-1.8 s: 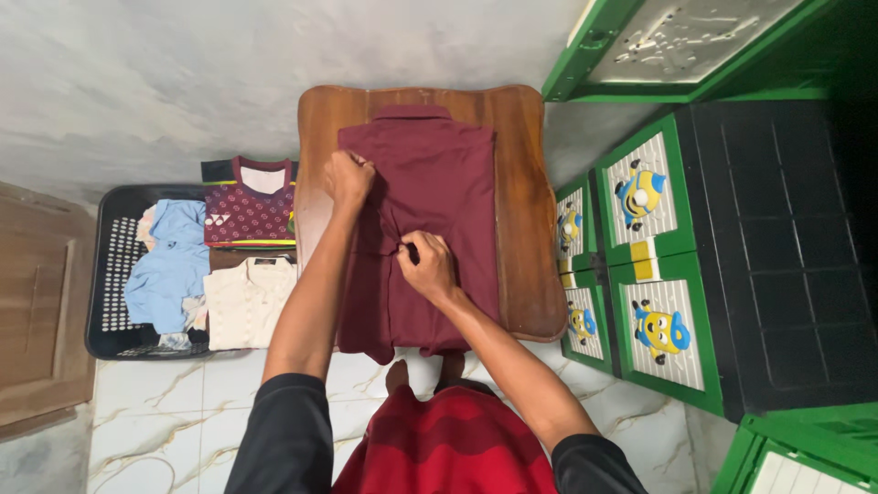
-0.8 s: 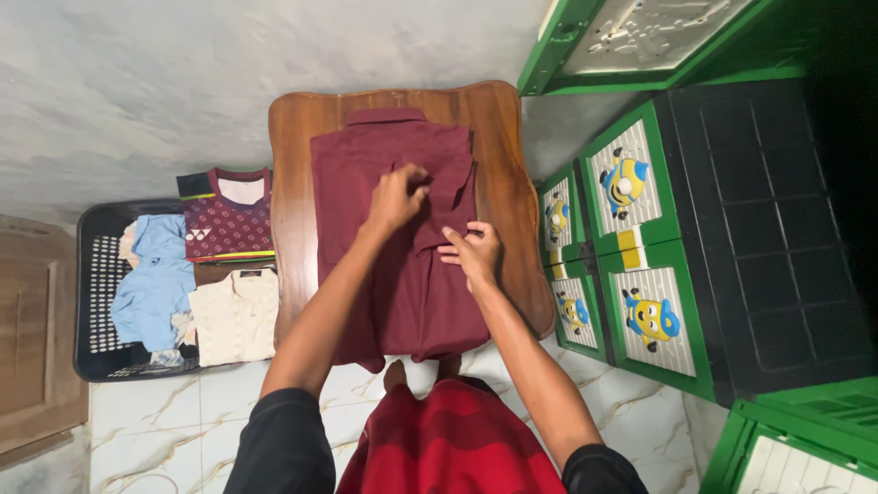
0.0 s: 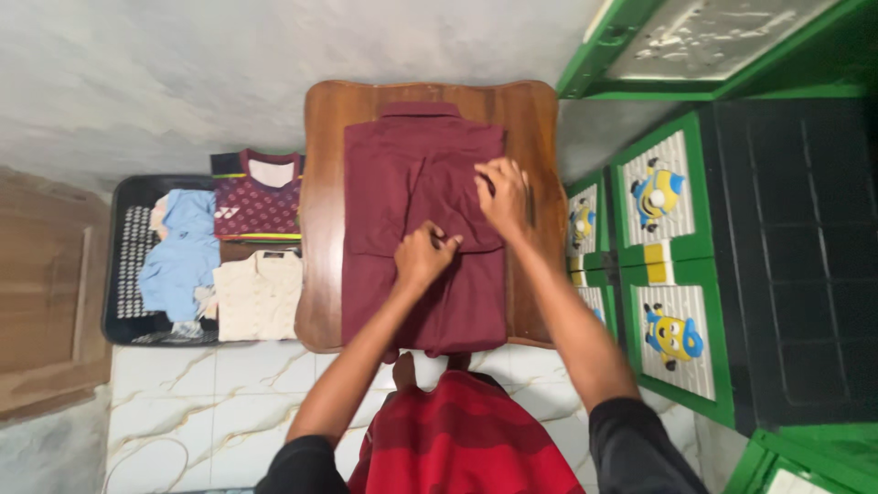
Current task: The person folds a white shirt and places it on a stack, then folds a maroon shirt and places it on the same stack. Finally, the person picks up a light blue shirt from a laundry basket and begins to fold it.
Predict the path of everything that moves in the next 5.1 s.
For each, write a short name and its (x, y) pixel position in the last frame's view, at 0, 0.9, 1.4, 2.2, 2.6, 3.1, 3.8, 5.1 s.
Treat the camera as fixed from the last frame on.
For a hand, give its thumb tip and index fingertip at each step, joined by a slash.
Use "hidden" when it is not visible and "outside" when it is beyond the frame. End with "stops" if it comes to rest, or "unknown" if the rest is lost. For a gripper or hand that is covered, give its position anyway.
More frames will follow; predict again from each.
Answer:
maroon button-up shirt: (424, 228) (416, 225) (425, 224) (422, 226) (421, 234) (413, 246) (434, 250) (419, 336)
left hand: (459, 239)/(440, 238) (453, 247)/(433, 235) (482, 259)/(495, 243) (464, 271)/(457, 239) (406, 260)/(385, 223) (392, 286)/(389, 269) (389, 373)/(386, 360) outside/(361, 485)
right hand: (478, 179)/(478, 168) (449, 140)/(456, 134) (486, 158)/(490, 149) (446, 186)/(447, 148) (450, 180)/(465, 133) (463, 293)/(463, 289) (469, 373)/(478, 360) (516, 473)/(500, 454)

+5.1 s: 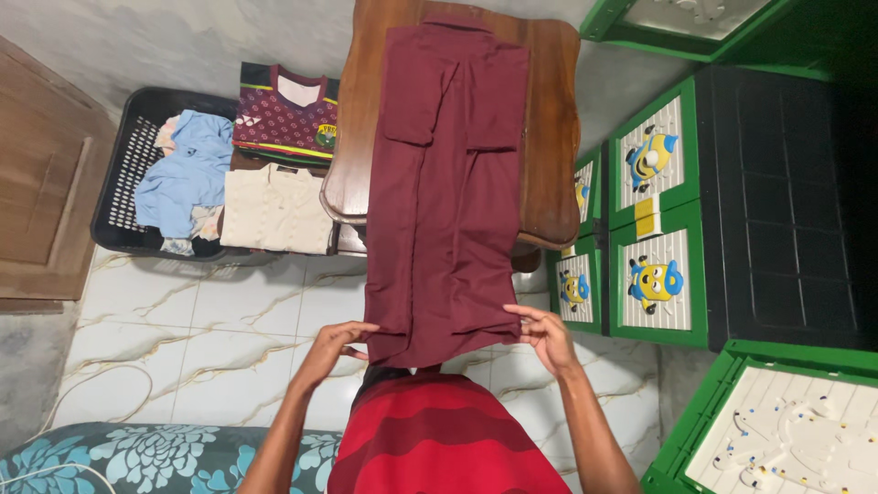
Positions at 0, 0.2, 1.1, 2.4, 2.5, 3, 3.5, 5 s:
maroon button-up shirt: (447, 189) (448, 186) (448, 128) (447, 113) stops
left hand: (359, 334)/(375, 328) (357, 327)/(374, 314) (384, 141)/(382, 152) (381, 130)/(376, 129) (382, 130)/(377, 130) (380, 130)/(374, 132) (382, 135)/(369, 135) (370, 119)/(377, 111)
right hand: (523, 325)/(509, 310) (522, 315)/(509, 301) (510, 158)/(508, 164) (415, 195)/(414, 185) (419, 194)/(419, 187) (430, 181)/(430, 176) (505, 151)/(524, 142) (388, 189)/(382, 166)

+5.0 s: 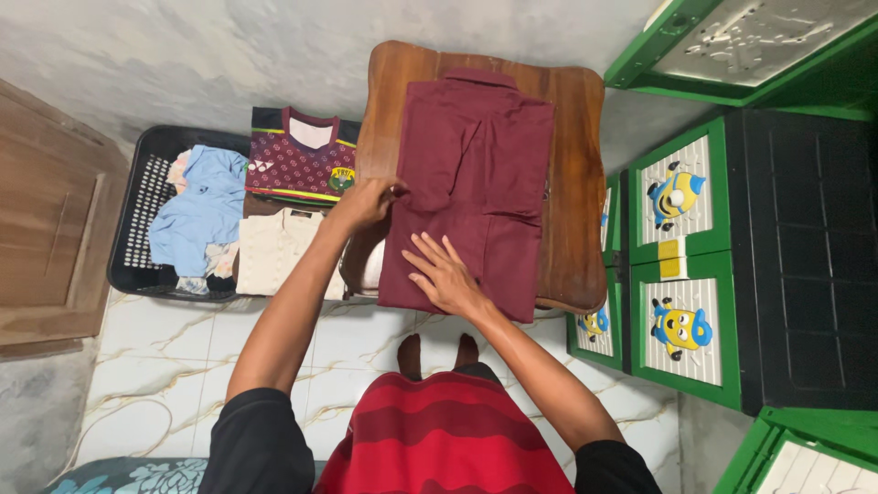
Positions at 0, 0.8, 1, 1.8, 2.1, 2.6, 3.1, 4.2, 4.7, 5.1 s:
maroon button-up shirt: (471, 193) (468, 191) (470, 189) (462, 215) (458, 231) (464, 201) (456, 189) (459, 213) stops
left hand: (392, 198)/(399, 190) (389, 201)/(376, 199) (409, 265)/(405, 249) (394, 307)/(403, 296) (402, 267)/(396, 275) (389, 164)/(395, 157) (389, 164)/(364, 154) (393, 187)/(383, 180) (400, 177)/(388, 175) (396, 178)/(388, 183)
right hand: (412, 277)/(405, 252) (539, 215)/(553, 217) (510, 264)/(519, 257) (529, 331)/(513, 312) (547, 302)/(545, 286) (542, 167)/(540, 157) (523, 161)/(535, 157) (532, 169)/(533, 183) (537, 176)/(543, 181) (533, 176)/(544, 180)

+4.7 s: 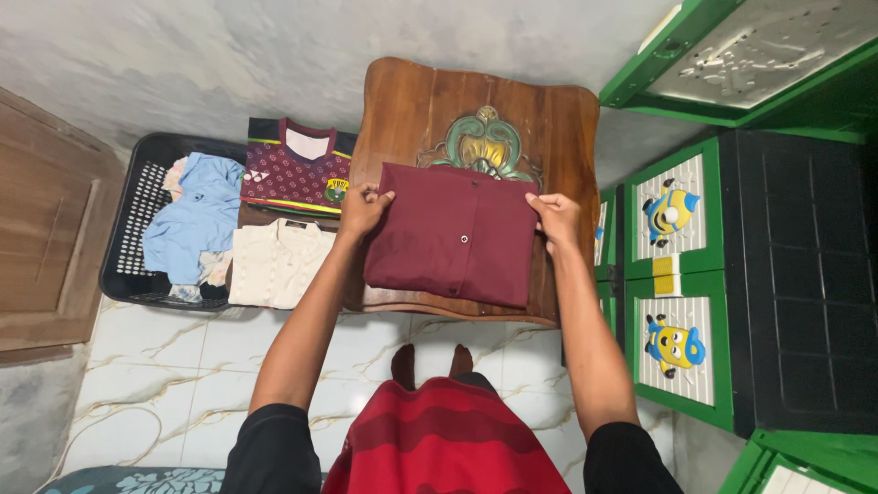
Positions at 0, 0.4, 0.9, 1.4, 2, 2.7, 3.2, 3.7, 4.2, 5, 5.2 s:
maroon button-up shirt: (453, 235) (450, 236) (454, 237) (458, 238) (459, 240) (465, 234) (467, 236) (462, 230) (469, 232) (472, 235) (469, 239)
left hand: (391, 195)/(379, 192) (387, 196)/(379, 200) (393, 186)/(392, 184) (399, 178)/(390, 185) (398, 185)/(393, 186) (400, 198)/(391, 188) (442, 185)/(432, 168) (544, 198)/(538, 192) (516, 201)/(519, 183) (413, 219)/(384, 208) (420, 225)/(414, 220)
right hand: (528, 197)/(534, 201) (525, 196)/(536, 201) (532, 198)/(538, 197) (546, 195)/(535, 202) (546, 224)/(537, 231) (533, 252)/(527, 253) (527, 269)/(522, 265) (528, 272)/(527, 285) (538, 264)/(559, 247) (509, 253)/(543, 227) (511, 247)/(544, 220)

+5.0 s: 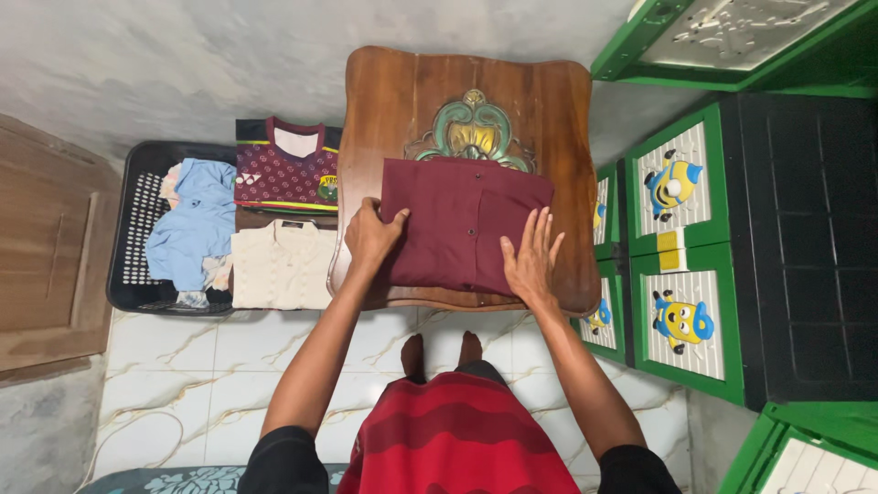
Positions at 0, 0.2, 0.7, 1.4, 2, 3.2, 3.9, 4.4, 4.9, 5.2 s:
maroon button-up shirt: (465, 225) (462, 229) (495, 233) (465, 240) (457, 227) (452, 231) (451, 235) (452, 229) (457, 219) (457, 217)
left hand: (404, 213)/(374, 204) (411, 218)/(405, 214) (495, 274)/(496, 246) (379, 214)/(385, 205) (394, 282)/(384, 275) (376, 282)/(367, 281) (379, 192)/(368, 188) (388, 175)/(377, 172) (394, 156)/(387, 154) (389, 169)/(381, 161)
right hand: (504, 240)/(536, 212) (504, 235)/(536, 204) (467, 216)/(473, 214) (542, 202)/(534, 191) (529, 270)/(539, 269) (533, 281)/(535, 279) (520, 207)/(532, 204) (523, 200)/(535, 204) (537, 191)/(550, 193) (532, 200)/(549, 187)

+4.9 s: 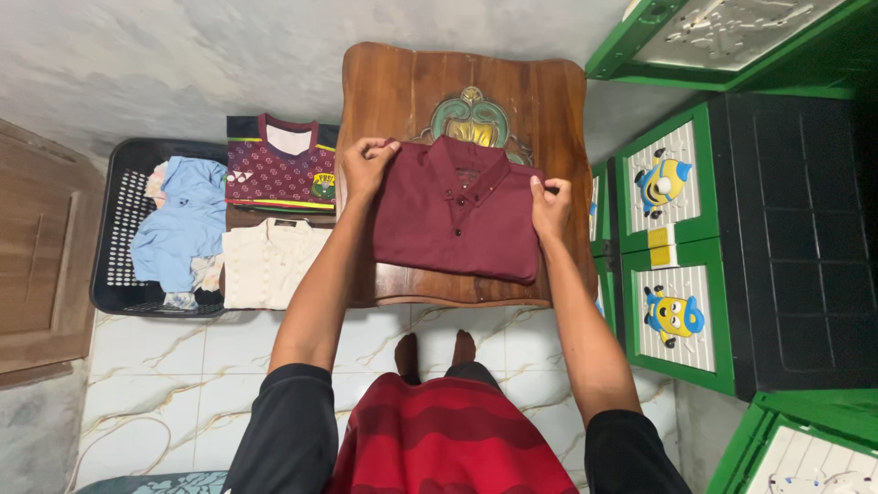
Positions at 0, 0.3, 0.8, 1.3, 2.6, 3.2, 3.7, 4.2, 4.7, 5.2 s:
maroon button-up shirt: (457, 211) (457, 209) (460, 205) (455, 221) (453, 220) (449, 219) (451, 225) (452, 254) (435, 311) (363, 391)
left hand: (394, 147)/(386, 146) (388, 161)/(381, 153) (391, 176)/(372, 170) (367, 200)/(356, 201) (457, 253)/(417, 202) (420, 228)/(390, 183) (390, 237)/(355, 217) (391, 249)/(383, 251) (365, 304)/(367, 284) (283, 386)/(294, 361)
right hand: (536, 183)/(549, 186) (531, 192)/(547, 179) (519, 222)/(551, 209) (527, 230)/(551, 215) (452, 203)/(457, 197) (488, 226)/(501, 193) (517, 239)/(541, 227) (519, 258)/(517, 251) (511, 299)/(496, 292) (438, 369)/(423, 352)

